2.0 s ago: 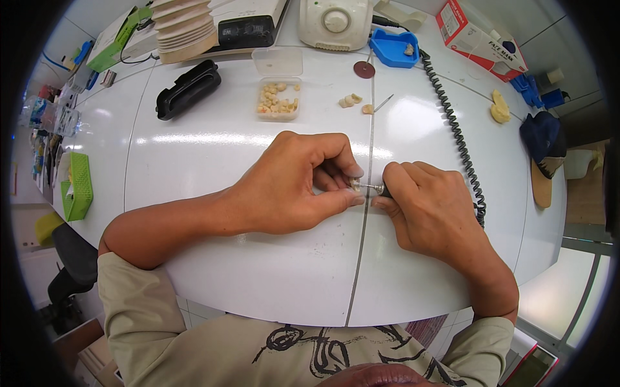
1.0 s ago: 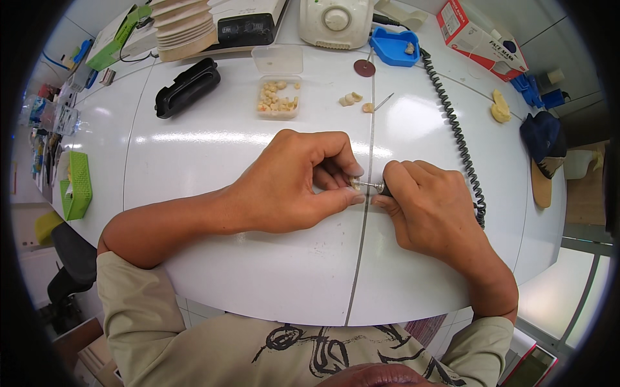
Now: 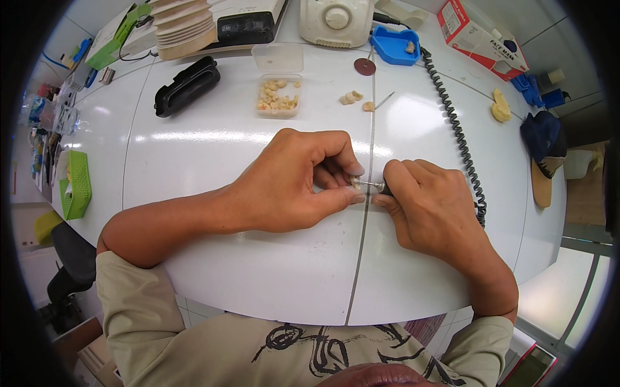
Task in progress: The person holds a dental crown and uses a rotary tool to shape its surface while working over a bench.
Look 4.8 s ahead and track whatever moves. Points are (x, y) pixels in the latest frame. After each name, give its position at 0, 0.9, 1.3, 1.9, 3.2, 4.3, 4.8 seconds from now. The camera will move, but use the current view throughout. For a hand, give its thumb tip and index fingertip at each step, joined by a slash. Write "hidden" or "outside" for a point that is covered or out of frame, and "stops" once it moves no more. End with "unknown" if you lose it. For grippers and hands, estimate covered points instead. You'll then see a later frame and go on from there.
small ivory dental crown: (355, 182) (355, 171) (354, 170) (353, 174) (344, 152) (349, 162) (350, 163)
black corded rotary handpiece: (399, 190) (429, 155) (443, 154) (399, 185) (402, 156) (404, 166) (402, 166)
left hand: (353, 199)/(348, 179) (350, 186)/(352, 166) (349, 185)/(353, 164) (347, 191)/(352, 166) (343, 174)/(347, 147) (345, 181)/(344, 153) (348, 181)/(345, 155)
right hand: (379, 199)/(403, 192) (406, 155)/(436, 158) (412, 157)/(440, 156) (384, 196)/(407, 188) (403, 165)/(411, 147) (380, 180)/(424, 171) (380, 178)/(422, 171)

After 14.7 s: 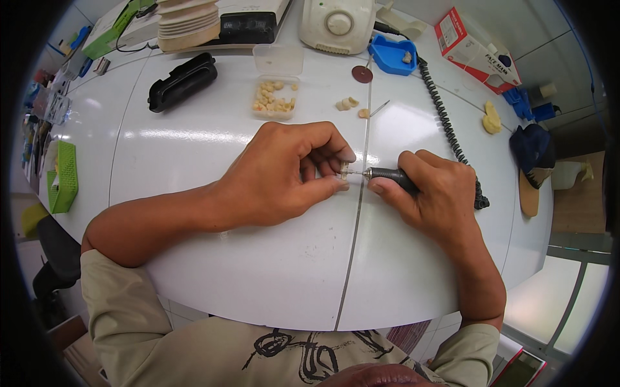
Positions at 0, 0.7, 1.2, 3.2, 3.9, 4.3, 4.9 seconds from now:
small ivory dental crown: (344, 170) (344, 168) (344, 168) hidden (348, 179) (346, 183) (347, 186)

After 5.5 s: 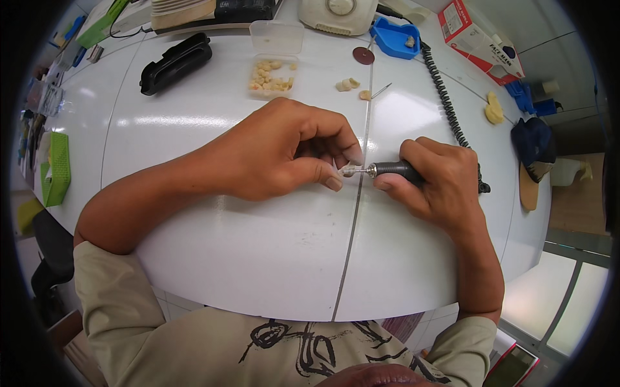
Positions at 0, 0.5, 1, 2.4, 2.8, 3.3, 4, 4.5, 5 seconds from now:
small ivory dental crown: (347, 170) (346, 170) (346, 171) hidden hidden hidden (340, 140) (337, 144) (344, 155)
black corded rotary handpiece: (397, 169) hidden hidden (402, 144) (415, 130) (413, 131) (409, 136) (411, 138) (406, 154)
left hand: (327, 181)/(347, 164) (329, 182)/(348, 163) (330, 185)/(347, 164) (323, 139)/(333, 118) (315, 128)/(324, 127) (314, 138)/(322, 129) (322, 148)/(327, 135) (323, 148)/(324, 138) (323, 161)/(330, 152)

